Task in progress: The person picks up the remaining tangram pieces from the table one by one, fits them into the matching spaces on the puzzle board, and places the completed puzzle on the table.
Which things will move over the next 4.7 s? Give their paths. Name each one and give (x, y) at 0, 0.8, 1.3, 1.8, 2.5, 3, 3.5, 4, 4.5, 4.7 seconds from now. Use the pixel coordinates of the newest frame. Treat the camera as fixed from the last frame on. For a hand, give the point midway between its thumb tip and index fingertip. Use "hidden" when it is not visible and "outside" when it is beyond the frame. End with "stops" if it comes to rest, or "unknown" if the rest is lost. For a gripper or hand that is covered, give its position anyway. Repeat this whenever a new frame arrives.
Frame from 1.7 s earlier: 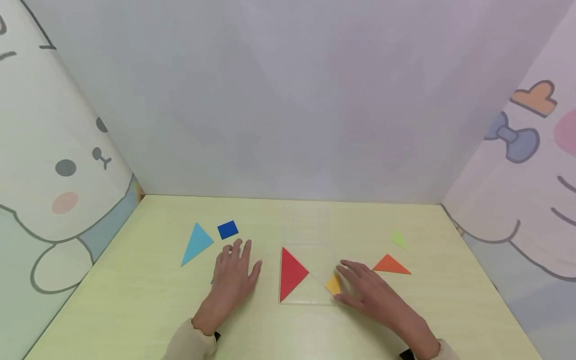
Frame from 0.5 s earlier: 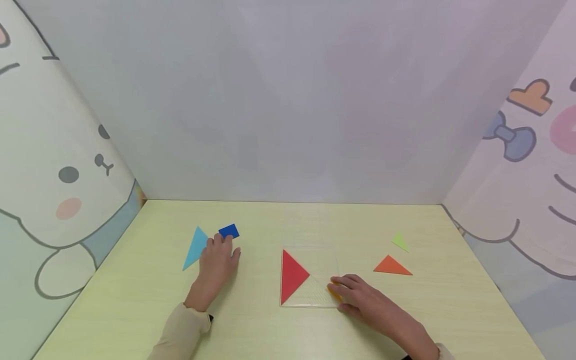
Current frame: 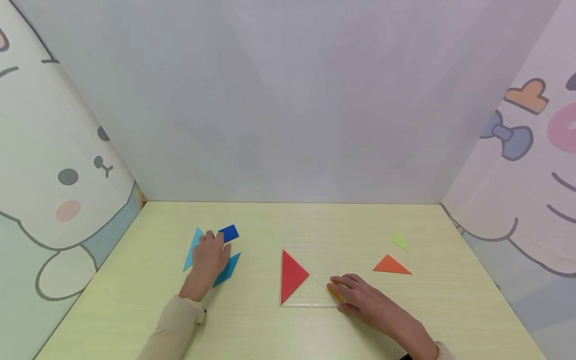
large light blue triangle piece: (193, 247) (200, 233) (199, 232) (207, 243) (206, 259) (205, 261) (204, 263) (207, 264) (204, 258) (204, 258)
left hand: (221, 245) (209, 242) (205, 242) (202, 242) (200, 244) (208, 248) (204, 251) (204, 251) (206, 257) (206, 257)

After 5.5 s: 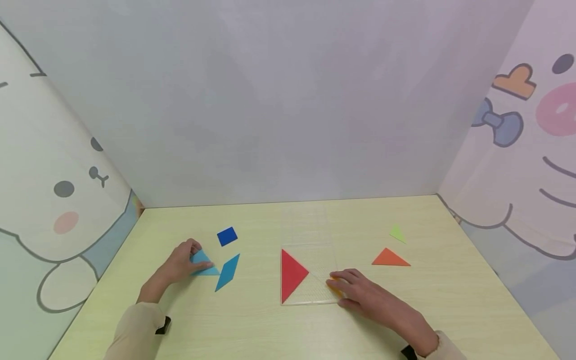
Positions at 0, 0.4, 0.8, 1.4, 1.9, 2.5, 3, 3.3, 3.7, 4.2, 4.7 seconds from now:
large light blue triangle piece: (202, 263) (200, 266) (198, 267) (202, 266) (208, 263) (226, 264) (243, 265) (256, 267) (271, 271) (286, 277) (299, 283)
left hand: (202, 261) (198, 259) (196, 259) (196, 259) (203, 255) (223, 254) (243, 257) (255, 259) (271, 263) (288, 270) (303, 275)

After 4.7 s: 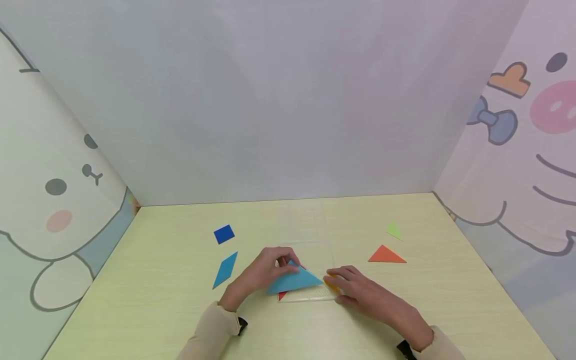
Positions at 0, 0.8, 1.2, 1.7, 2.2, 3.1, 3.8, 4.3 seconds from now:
large light blue triangle piece: (296, 280) (304, 287) (306, 287) stops
left hand: (299, 273) (311, 279) (313, 280) (316, 283) (315, 283) (312, 285) (313, 288) (307, 281)

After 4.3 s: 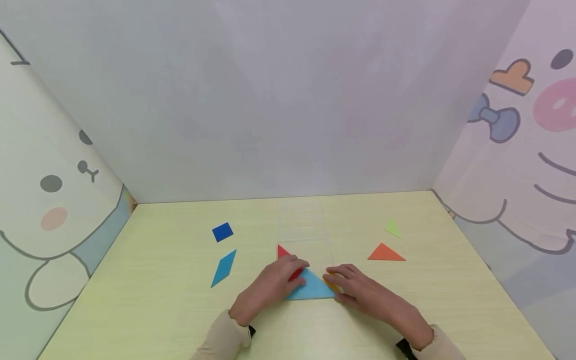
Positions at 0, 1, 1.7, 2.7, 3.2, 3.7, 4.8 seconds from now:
left hand: (307, 280) (278, 265) (253, 265) (231, 263) (225, 266) stops

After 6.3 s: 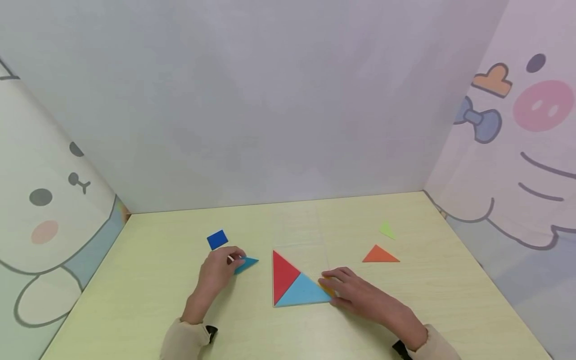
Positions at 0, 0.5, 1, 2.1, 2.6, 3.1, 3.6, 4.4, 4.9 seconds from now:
blue parallelogram piece: (244, 265) (252, 260) (261, 256) (283, 251) (290, 252) (294, 252) stops
left hand: (241, 263) (251, 257) (260, 253) (282, 249) (290, 247) (295, 248) (295, 248) (295, 252) (295, 253)

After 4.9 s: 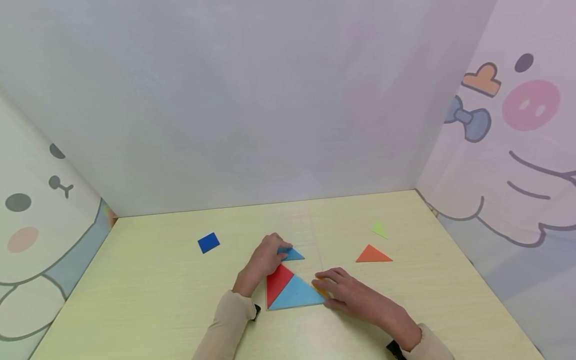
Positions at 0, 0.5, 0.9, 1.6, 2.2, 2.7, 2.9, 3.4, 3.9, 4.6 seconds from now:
left hand: (289, 255) (290, 256) (290, 257) (291, 257) (279, 249) (267, 245) (261, 244) (249, 240) (240, 241) (225, 240)

